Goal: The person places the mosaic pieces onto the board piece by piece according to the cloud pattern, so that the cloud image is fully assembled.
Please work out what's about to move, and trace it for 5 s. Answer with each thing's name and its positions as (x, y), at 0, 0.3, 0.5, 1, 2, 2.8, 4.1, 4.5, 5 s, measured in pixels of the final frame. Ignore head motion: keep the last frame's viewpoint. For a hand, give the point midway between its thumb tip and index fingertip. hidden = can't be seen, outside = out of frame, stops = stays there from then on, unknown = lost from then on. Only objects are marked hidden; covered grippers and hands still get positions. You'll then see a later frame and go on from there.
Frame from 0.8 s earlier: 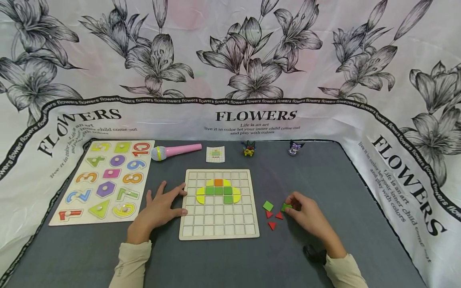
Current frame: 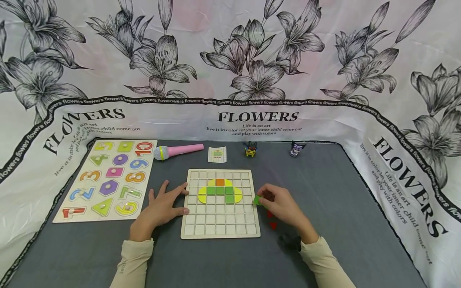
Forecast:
green square mosaic tile: (256, 201) (245, 199) (239, 197) (222, 196) stops
green square mosaic tile: (270, 206) (270, 206) (270, 206) (270, 206) (270, 206) (267, 205) (249, 194) (236, 191) (219, 193)
right hand: (261, 198) (249, 196) (243, 194) (227, 194) (225, 200) (269, 202) (252, 192) (238, 190) (225, 191)

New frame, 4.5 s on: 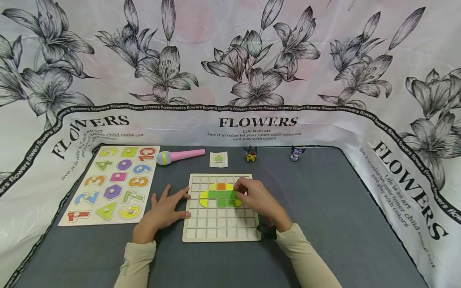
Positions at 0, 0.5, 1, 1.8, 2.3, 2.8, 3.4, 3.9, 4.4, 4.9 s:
green square mosaic tile: (236, 194) (220, 196) (212, 200) stops
red triangle mosaic tile: (271, 218) (271, 218) (271, 218) (271, 218) (271, 215) (272, 213) (266, 211) (243, 209) (218, 210) (211, 214)
right hand: (238, 193) (225, 194) (217, 198) (216, 203) (245, 201) (270, 214) (268, 213) (247, 207) (223, 208) (215, 211)

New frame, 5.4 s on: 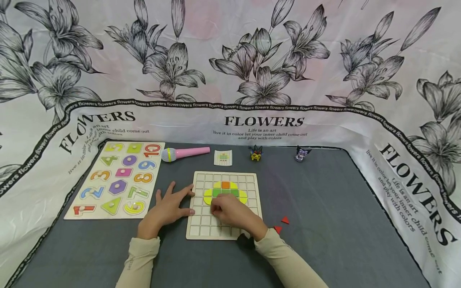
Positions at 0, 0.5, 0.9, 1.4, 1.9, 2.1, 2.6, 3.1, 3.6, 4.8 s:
red triangle mosaic tile: (285, 220) (285, 220) (285, 220) (285, 220) (286, 219) (286, 219) (286, 219) (274, 214) (244, 214) (225, 213)
right hand: (217, 212) (220, 210) (221, 211) (244, 207) (281, 210) (286, 214) (289, 219) (278, 213) (249, 213) (230, 212)

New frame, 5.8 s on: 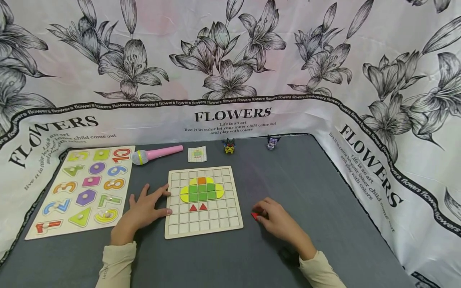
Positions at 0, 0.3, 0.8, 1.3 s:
red triangle mosaic tile: (254, 215) (254, 214) (249, 212) (222, 207)
right hand: (256, 212) (257, 215) (252, 212) (229, 204)

